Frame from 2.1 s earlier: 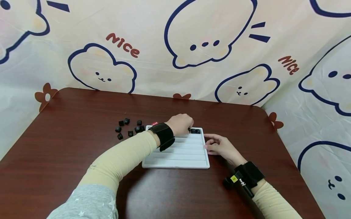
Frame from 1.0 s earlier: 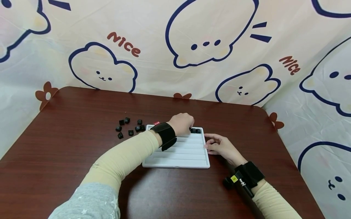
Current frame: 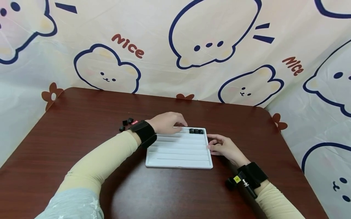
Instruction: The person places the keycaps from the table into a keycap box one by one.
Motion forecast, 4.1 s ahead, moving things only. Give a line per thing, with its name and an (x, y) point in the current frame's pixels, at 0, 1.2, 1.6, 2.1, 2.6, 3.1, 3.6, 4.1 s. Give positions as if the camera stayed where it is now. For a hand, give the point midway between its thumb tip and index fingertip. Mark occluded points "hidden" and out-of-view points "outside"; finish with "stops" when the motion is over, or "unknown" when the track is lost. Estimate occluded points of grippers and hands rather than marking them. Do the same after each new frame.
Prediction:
black keycap: hidden hidden (124, 136) (124, 135) (125, 135) (126, 135) (126, 135) (128, 130)
left hand: (190, 128) (141, 129) (132, 137) (129, 136) (131, 136) (134, 136) (134, 135) (136, 131)

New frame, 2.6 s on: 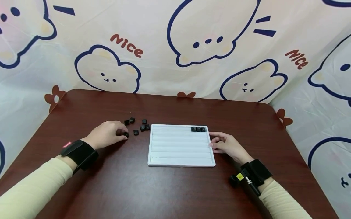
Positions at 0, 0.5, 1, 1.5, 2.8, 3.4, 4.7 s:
black keycap: (126, 134) (128, 135) (128, 134) (130, 130) (150, 127) (159, 126) (182, 129)
left hand: (133, 136) (135, 135) (135, 135) (137, 130) (157, 128) (166, 127) (189, 130)

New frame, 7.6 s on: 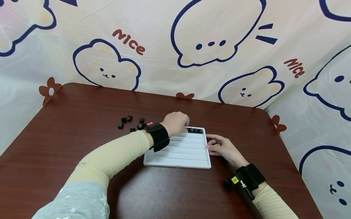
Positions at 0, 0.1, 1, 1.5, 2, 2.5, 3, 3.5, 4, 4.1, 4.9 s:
left hand: (193, 130) (193, 130) (179, 129) (150, 122) (127, 124) stops

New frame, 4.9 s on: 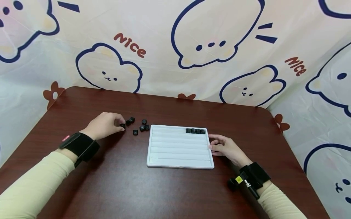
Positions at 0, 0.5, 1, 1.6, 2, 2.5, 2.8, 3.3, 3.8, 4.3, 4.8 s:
black keycap: (123, 126) (132, 121) (149, 120) (164, 122) (171, 124) (175, 128) (178, 128) (182, 129) stops
left hand: (130, 127) (138, 122) (156, 121) (171, 123) (177, 126) (181, 130) (184, 130) (188, 130) stops

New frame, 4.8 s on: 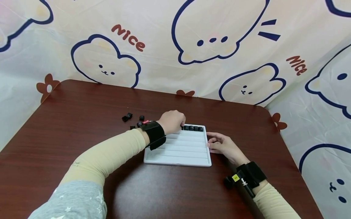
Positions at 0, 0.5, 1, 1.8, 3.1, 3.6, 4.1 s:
left hand: (187, 128) (187, 128) (186, 126) (176, 121) (141, 128) stops

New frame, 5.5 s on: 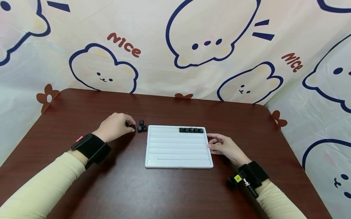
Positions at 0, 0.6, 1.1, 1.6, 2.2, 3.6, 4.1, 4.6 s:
black keycap: (133, 127) (142, 125) (149, 124) (162, 123) (170, 128) (177, 130) stops
left hand: (141, 127) (147, 125) (156, 125) (170, 123) (177, 129) (181, 131) stops

